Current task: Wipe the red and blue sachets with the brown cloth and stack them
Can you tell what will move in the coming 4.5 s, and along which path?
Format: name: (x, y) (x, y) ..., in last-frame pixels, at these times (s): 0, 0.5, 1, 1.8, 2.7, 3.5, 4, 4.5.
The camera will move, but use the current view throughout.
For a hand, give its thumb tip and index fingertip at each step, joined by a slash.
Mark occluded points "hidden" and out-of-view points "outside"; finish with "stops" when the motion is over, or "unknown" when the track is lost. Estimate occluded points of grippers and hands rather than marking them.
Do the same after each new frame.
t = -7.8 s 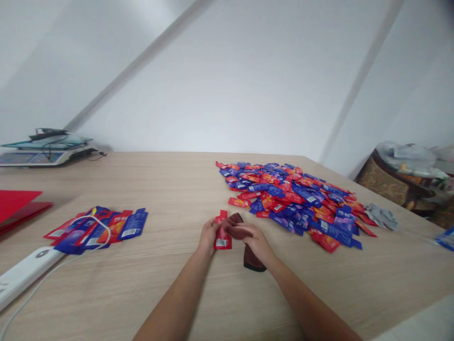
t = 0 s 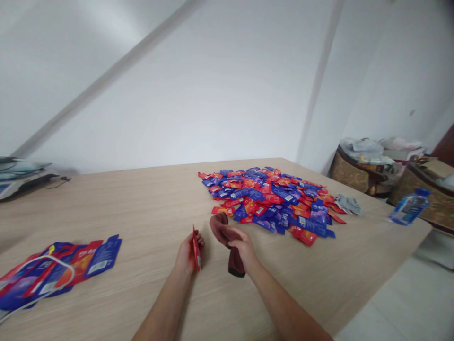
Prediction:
brown cloth: (229, 241) (207, 245) (215, 259) (214, 280) (239, 256) (236, 259) (236, 258) hidden
red sachet: (196, 249) (205, 264) (200, 233) hidden (113, 244) stops
red sachet: (221, 210) (221, 210) (221, 210) (221, 210) (221, 210) (224, 212) (226, 216) (216, 227)
left hand: (198, 234)/(200, 232) (205, 241)/(208, 233) (204, 233)/(211, 231) unknown
right hand: (222, 246)/(214, 230) (213, 261)/(196, 242) (219, 265)/(201, 264) (224, 278)/(204, 282) (246, 256)/(232, 256) (243, 260)/(229, 259) (243, 260)/(228, 259) unknown

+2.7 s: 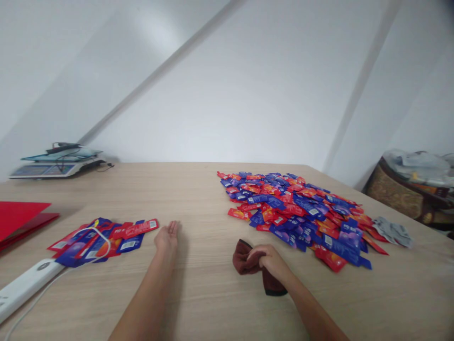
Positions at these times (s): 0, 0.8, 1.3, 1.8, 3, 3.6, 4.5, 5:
brown cloth: (254, 263) (251, 266) (251, 265) hidden hidden (237, 265) (232, 238) (232, 247)
red sachet: (239, 214) (241, 214) (243, 220) (233, 229) (221, 237) (221, 235) (223, 249) (216, 239)
left hand: (172, 227)/(170, 221) (233, 214)/(235, 212) (241, 225)/(242, 218) (234, 236)/(226, 230) (225, 235)/(227, 228) (222, 232)/(226, 229) (226, 234)/(228, 229) (218, 228)/(223, 231)

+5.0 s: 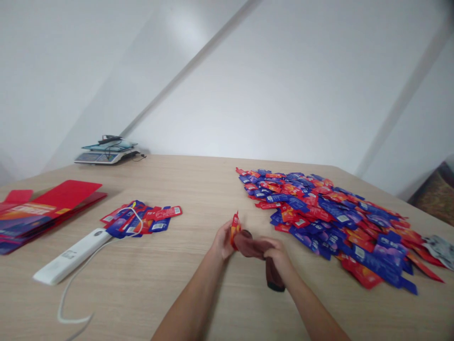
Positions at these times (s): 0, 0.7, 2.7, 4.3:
brown cloth: (249, 241) (249, 256) (246, 246) (253, 272)
red sachet: (235, 231) (238, 228) (238, 255) (237, 234)

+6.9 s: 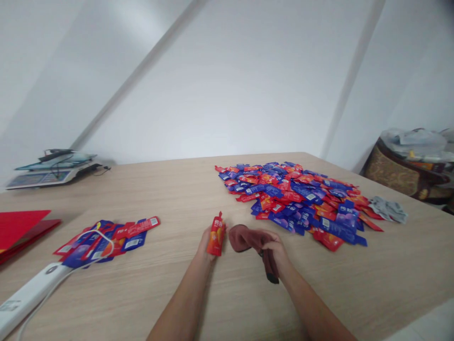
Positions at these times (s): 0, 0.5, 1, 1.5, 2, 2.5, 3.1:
brown cloth: (254, 244) (240, 246) (245, 239) (251, 234) (251, 232) (263, 223) (267, 220)
red sachet: (216, 236) (229, 253) (236, 248) (183, 230) (130, 242) (144, 238) (144, 238)
blue sachet: (257, 207) (257, 207) (257, 207) (257, 207) (257, 207) (242, 209) (224, 212)
left hand: (220, 225)/(220, 219) (225, 229)/(226, 224) (235, 238)/(241, 237) (186, 230)/(184, 224) (171, 223)/(163, 218) unknown
right hand: (257, 246)/(248, 237) (240, 257)/(228, 240) (247, 243)/(234, 228) (254, 238)/(242, 224) (253, 239)/(241, 224) (269, 222)/(266, 212) (271, 220)/(271, 209)

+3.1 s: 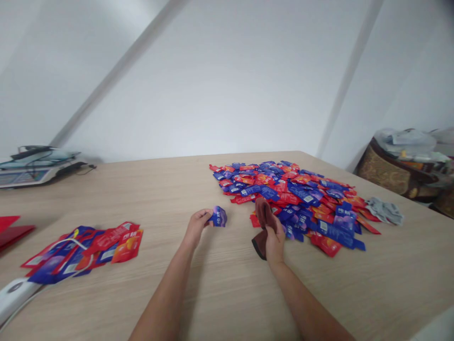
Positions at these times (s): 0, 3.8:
brown cloth: (264, 225) (233, 253)
blue sachet: (218, 217) (216, 267)
left hand: (215, 214)/(218, 218) (218, 237)/(215, 238)
right hand: (268, 225)/(268, 213) (239, 258)/(225, 248)

